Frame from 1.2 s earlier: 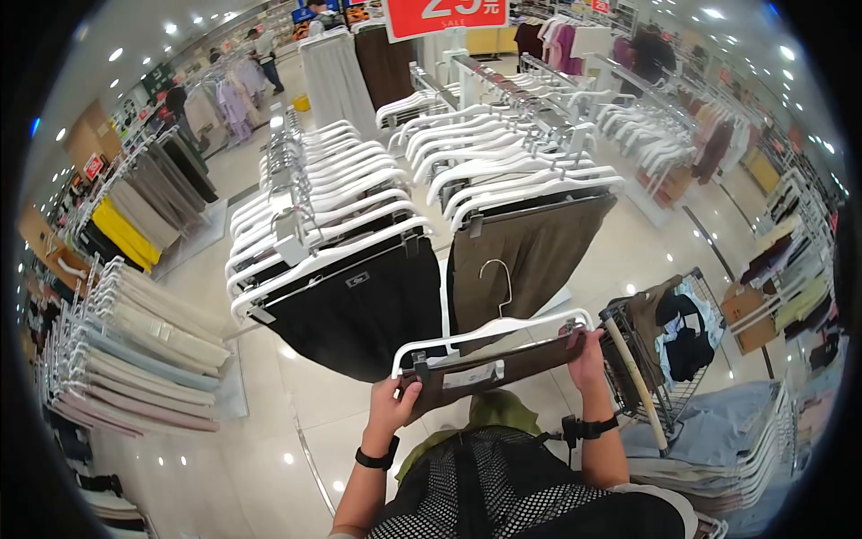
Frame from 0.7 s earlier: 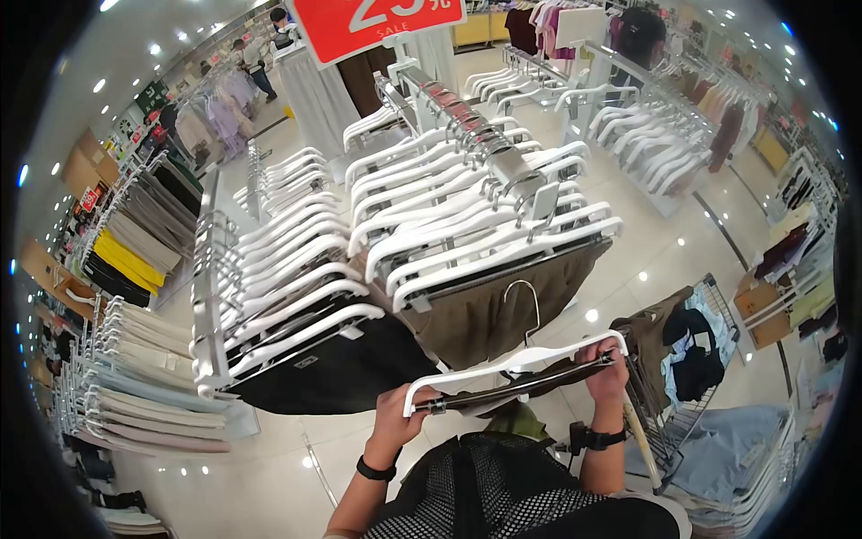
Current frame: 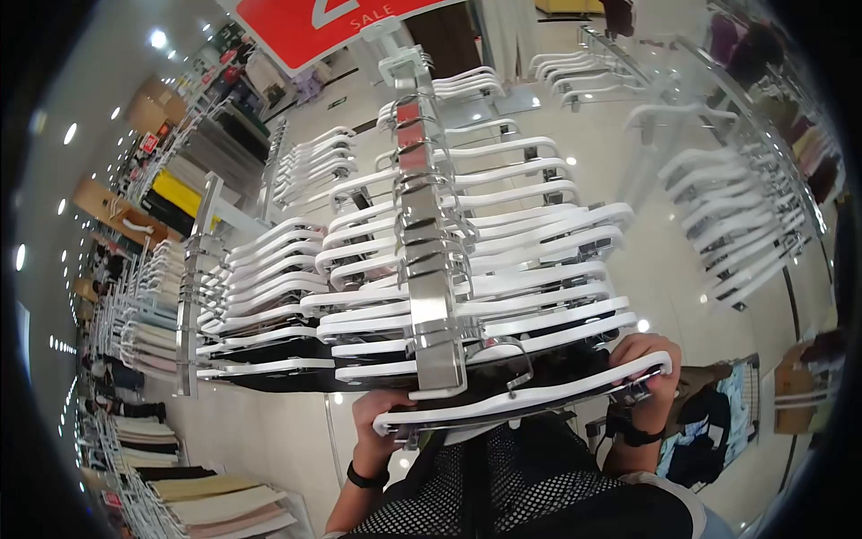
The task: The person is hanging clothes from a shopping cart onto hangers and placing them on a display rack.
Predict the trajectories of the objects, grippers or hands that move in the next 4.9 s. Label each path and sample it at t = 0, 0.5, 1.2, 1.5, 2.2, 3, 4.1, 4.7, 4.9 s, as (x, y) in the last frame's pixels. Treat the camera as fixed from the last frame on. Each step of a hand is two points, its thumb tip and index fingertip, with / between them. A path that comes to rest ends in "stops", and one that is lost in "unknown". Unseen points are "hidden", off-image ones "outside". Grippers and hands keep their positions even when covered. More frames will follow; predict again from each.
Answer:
brown trousers on white clip hanger: (519, 403) (507, 388) (489, 382) (509, 389) stops
black trousers on white clip hanger: hidden hidden (482, 307) (482, 307) (489, 315) (492, 329) (493, 325) (492, 335) (488, 323)
left hand: (425, 412)/(394, 392) (361, 391)/(335, 376) (349, 396)/(327, 375) (341, 380)/(313, 363) (349, 373)/(338, 344) (294, 367)/(280, 333) (349, 397)/(310, 349) (331, 395)/(303, 361) (333, 382)/(305, 338)
right hand: (658, 380)/(631, 370) (642, 340)/(621, 326) (599, 327)/(618, 305) (649, 318)/(631, 306) (608, 335)/(596, 297) (593, 310)/(596, 299) (599, 310)/(601, 287) (598, 324)/(589, 312) (609, 307)/(592, 300)

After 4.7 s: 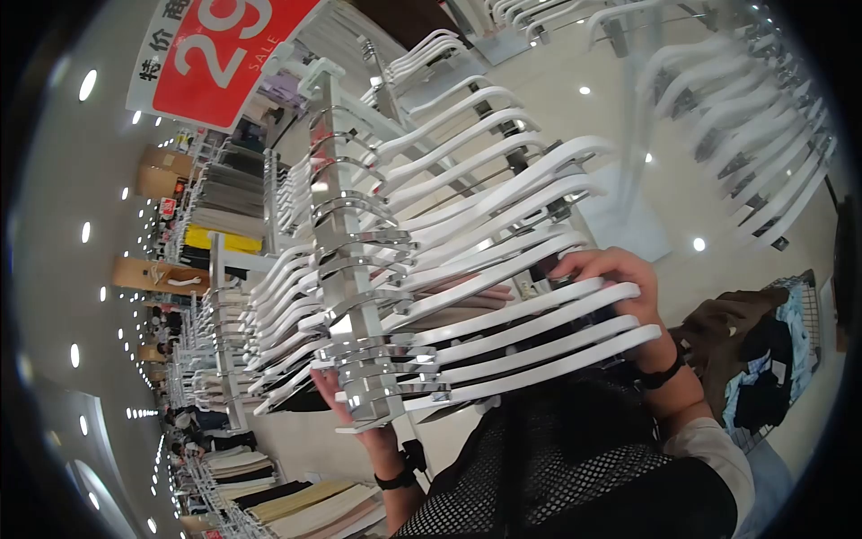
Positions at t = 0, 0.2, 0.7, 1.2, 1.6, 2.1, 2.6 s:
black trousers on white clip hanger: (482, 322) (470, 313) (470, 315) (456, 324) (448, 325) (487, 311) (544, 323)
left hand: (361, 403)/(333, 375) (355, 392)/(327, 356) (336, 368)/(325, 320) (325, 400)/(327, 344) (310, 393)/(301, 366) (331, 379)/(333, 339) (356, 369)/(378, 349)
right hand: (591, 294)/(577, 281) (599, 272)/(580, 265) (603, 256)/(578, 263) (597, 268)/(584, 261) (591, 272)/(542, 239) (617, 277)/(596, 275) (689, 289)/(668, 285)

